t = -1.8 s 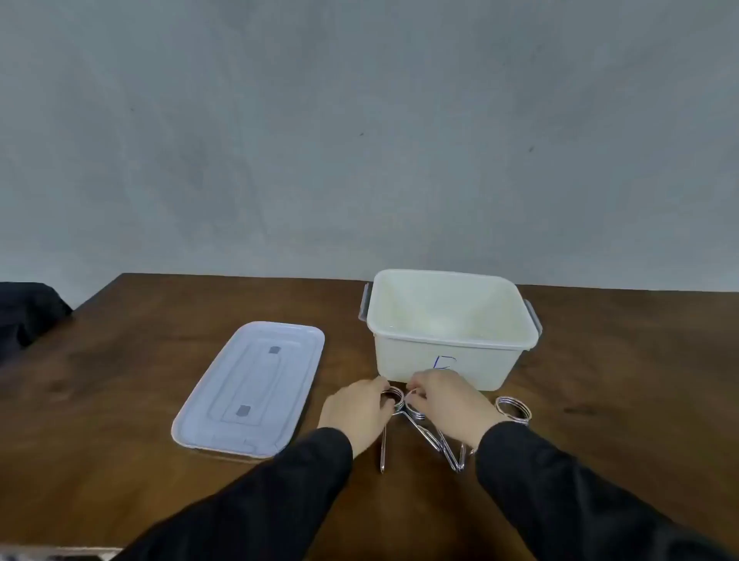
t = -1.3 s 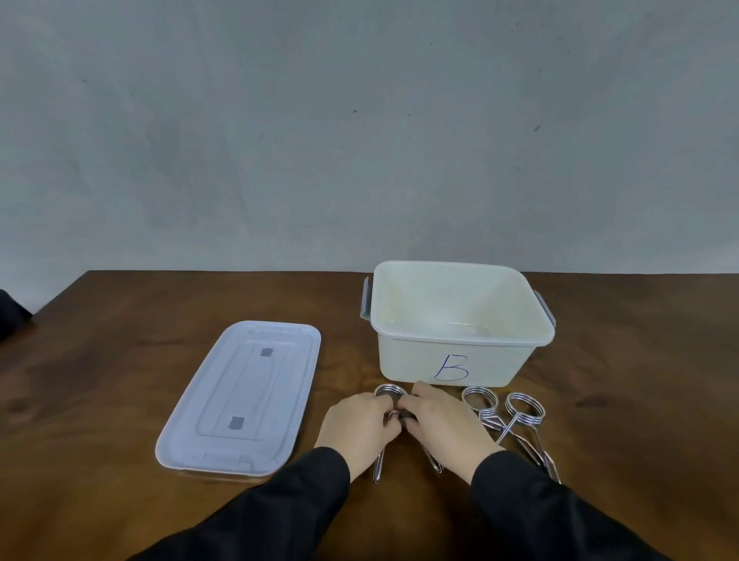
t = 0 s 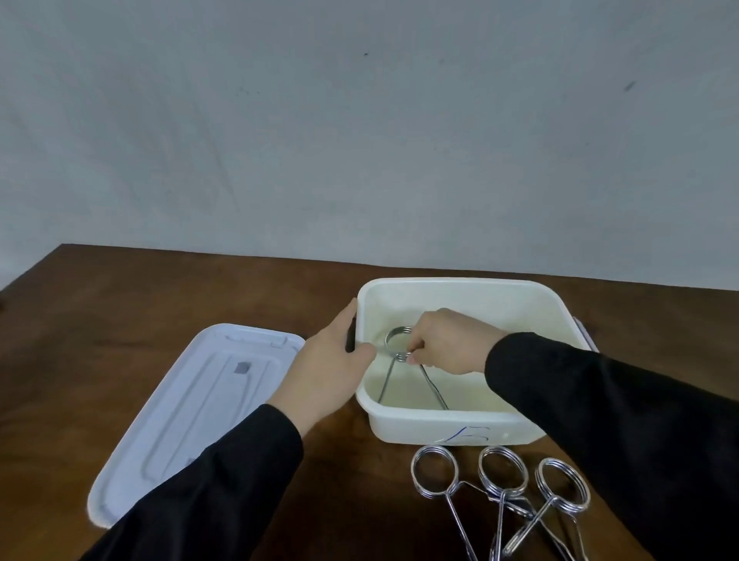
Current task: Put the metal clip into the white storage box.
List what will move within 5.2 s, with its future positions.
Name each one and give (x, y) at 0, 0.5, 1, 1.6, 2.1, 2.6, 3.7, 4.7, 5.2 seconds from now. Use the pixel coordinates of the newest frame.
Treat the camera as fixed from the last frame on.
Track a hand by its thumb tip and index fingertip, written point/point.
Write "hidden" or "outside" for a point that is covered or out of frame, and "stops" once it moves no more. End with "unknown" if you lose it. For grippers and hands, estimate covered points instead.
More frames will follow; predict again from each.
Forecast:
metal spring clip: (448, 492) (448, 492) (448, 492) (447, 498) (437, 480) (483, 335) (475, 370) stops
metal spring clip: (560, 505) (560, 505) (560, 505) (560, 505) (560, 505) (560, 505) (560, 505) (572, 518) (451, 307)
left hand: (370, 340)/(380, 292) (369, 332)/(367, 281) (370, 330)/(369, 271) (369, 333)/(371, 277) (367, 334)/(371, 277) (375, 301)/(372, 274) (371, 305)/(383, 278) (370, 307)/(392, 283) (371, 306)/(390, 280)
right hand: (410, 356)/(429, 366) (409, 366)/(427, 373) (418, 315)/(458, 343) (435, 491)/(442, 474) (415, 501)/(421, 500) (475, 332)/(503, 342) (469, 319)/(518, 352) (540, 493)/(603, 536) (423, 293)/(476, 307)

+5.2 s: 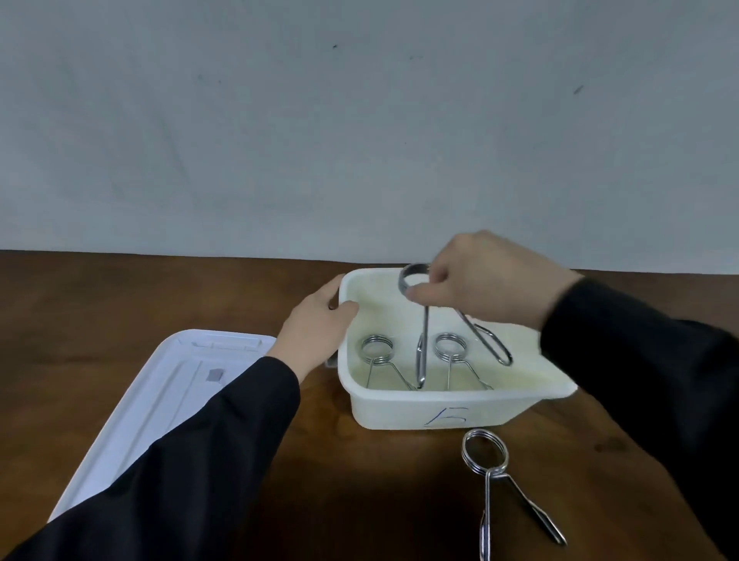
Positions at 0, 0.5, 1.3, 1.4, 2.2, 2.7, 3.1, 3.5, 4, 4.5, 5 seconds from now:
metal spring clip: (491, 473) (491, 473) (491, 473) (491, 473) (491, 473) (493, 475) (486, 509) (479, 290) (454, 348) stops
metal spring clip: (435, 298) (384, 342) (379, 352) stops
right hand: (409, 286)/(459, 298) (370, 332)/(389, 334) (359, 343)/(367, 333) (359, 341)/(369, 335) (432, 320)/(484, 354) (469, 468)/(491, 464) (455, 509)/(493, 506) (465, 283)/(499, 294) (442, 339)/(458, 337) (443, 345)/(457, 340) (430, 351)/(454, 339)

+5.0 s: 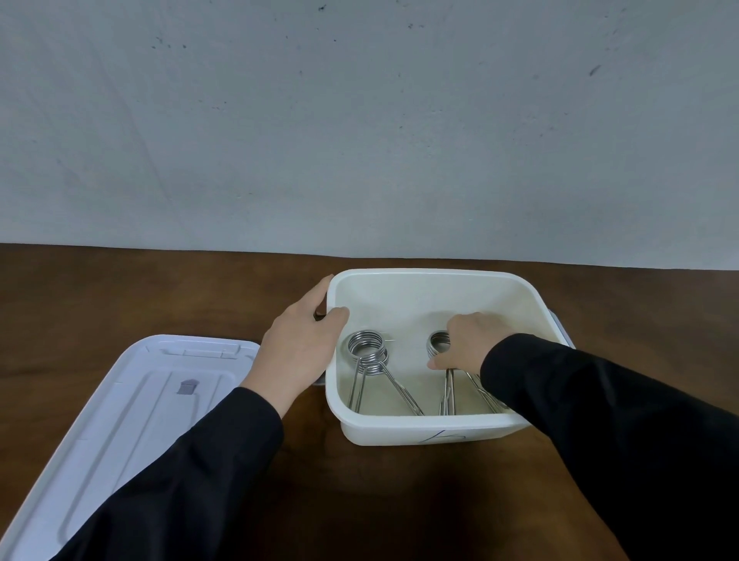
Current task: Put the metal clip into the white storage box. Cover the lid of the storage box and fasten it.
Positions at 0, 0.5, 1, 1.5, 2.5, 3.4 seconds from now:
pale blue-white plastic lid: (134, 443) (134, 443) (134, 443) (139, 461) (469, 297) (452, 345)
left hand: (342, 304)/(351, 272) (310, 285)/(310, 281) (237, 452)/(210, 454) (190, 473)/(199, 447) (355, 291)/(364, 290) (352, 330)/(338, 309)
right hand: (426, 357)/(452, 343) (413, 292)/(456, 324) (307, 530)/outside (302, 533)/(331, 558) (585, 291)/(567, 291) (553, 332)/(547, 316)

